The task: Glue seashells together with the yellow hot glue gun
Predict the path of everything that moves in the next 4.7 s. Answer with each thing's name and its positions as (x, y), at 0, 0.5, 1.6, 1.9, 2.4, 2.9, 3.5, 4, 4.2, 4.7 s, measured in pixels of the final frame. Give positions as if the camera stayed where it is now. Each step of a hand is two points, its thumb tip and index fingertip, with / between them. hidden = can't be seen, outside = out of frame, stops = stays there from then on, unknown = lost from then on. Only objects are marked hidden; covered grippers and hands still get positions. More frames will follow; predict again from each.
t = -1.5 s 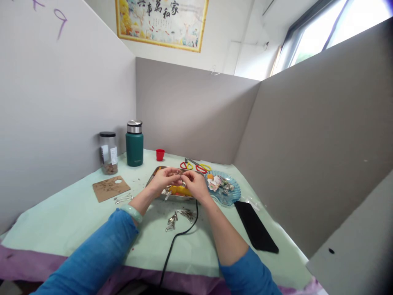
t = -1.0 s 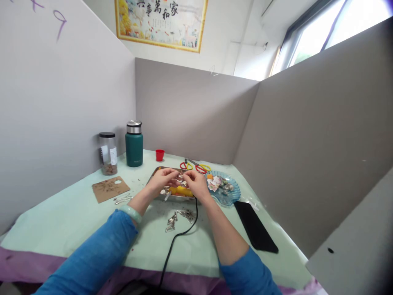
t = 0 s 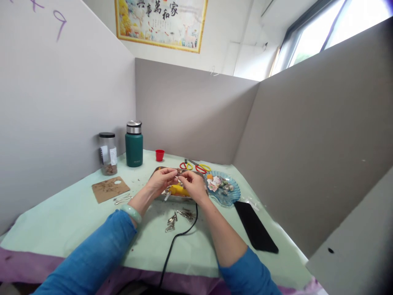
yellow hot glue gun: (178, 191) (178, 191) (178, 191) (178, 191) (178, 191) (178, 191) (180, 187) (205, 166) stops
small brownish seashell ornament: (179, 173) (179, 173) (217, 179) (216, 180) (215, 179) hidden hidden hidden hidden hidden
left hand: (177, 172)/(176, 173) (178, 174)/(177, 172) (179, 172)/(178, 172) (179, 173)/(178, 173) (179, 173)/(178, 174) (175, 171)/(173, 171) (171, 168)/(169, 171) (175, 176)/(174, 176) (176, 188)/(179, 187) (178, 180)/(178, 179)
right hand: (180, 177)/(180, 179) (182, 176)/(181, 176) (222, 181)/(218, 179) (217, 183)/(217, 182) (218, 179)/(217, 179) (208, 173)/(206, 174) (186, 188)/(184, 184) (198, 172)/(198, 171) stops

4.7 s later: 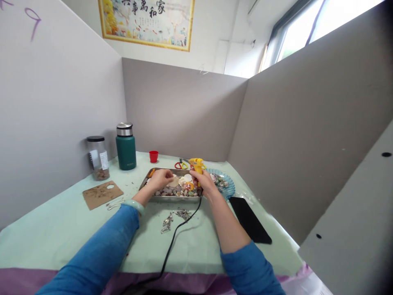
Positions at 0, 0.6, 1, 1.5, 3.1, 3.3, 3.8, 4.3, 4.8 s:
yellow hot glue gun: (197, 166) (197, 166) (198, 165) (197, 166) (188, 167) (187, 167) (185, 167) stops
left hand: (173, 180)/(173, 179) (170, 189)/(172, 190) (176, 178)/(174, 179) (174, 179)/(175, 177) (181, 177)/(177, 178) (182, 177)/(178, 178) (177, 173)/(177, 177) (178, 175)/(177, 179) (177, 177)/(176, 180)
right hand: (190, 172)/(192, 171) (191, 172)/(192, 172) (191, 172)/(192, 173) (190, 173)/(192, 173) (180, 177)/(183, 172) stops

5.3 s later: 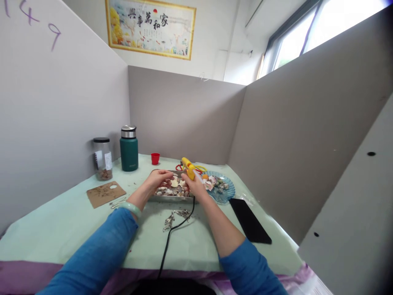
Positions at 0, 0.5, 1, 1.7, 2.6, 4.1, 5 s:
yellow hot glue gun: (189, 167) (189, 168) (189, 169) (188, 169) (183, 172) stops
left hand: (174, 173)/(172, 176) (171, 184)/(169, 186) (175, 181)/(173, 183) (167, 171)/(165, 170) stops
right hand: (183, 175)/(185, 172) (182, 176)/(184, 175) (183, 176)/(184, 175) (182, 175)/(182, 181) (177, 180)/(178, 185) (177, 180)/(179, 187) (177, 180)/(179, 188)

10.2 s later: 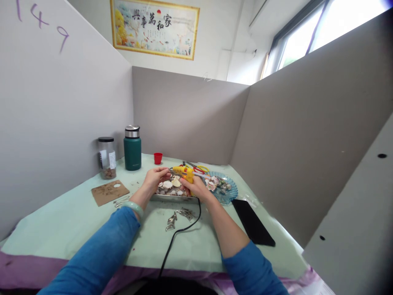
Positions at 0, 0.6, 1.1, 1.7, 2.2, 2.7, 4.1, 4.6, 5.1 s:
yellow hot glue gun: (186, 172) (187, 172) (185, 172) (185, 172) (187, 173) (185, 172) (185, 173) (168, 190) (172, 191)
right hand: (180, 179)/(182, 187) (181, 179)/(182, 188) (181, 179)/(182, 188) (180, 180)/(182, 187) (181, 179)/(182, 187) (180, 180)/(181, 186) (180, 180)/(181, 185) (173, 185)/(175, 192) (187, 193)/(180, 195)

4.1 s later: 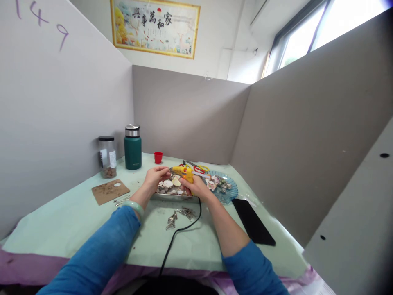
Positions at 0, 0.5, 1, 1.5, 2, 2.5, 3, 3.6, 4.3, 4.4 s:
yellow hot glue gun: (185, 172) (168, 189) (173, 190) stops
left hand: (170, 169)/(168, 169) (168, 168)/(166, 168) (169, 167)/(166, 167) (172, 169)/(170, 169) (175, 170)/(174, 170) (177, 171)/(175, 171) (177, 171)/(176, 171) (179, 174)/(176, 173) stops
right hand: (181, 179)/(181, 184) (173, 185)/(175, 191) (187, 192)/(180, 194) (182, 173)/(182, 175) stops

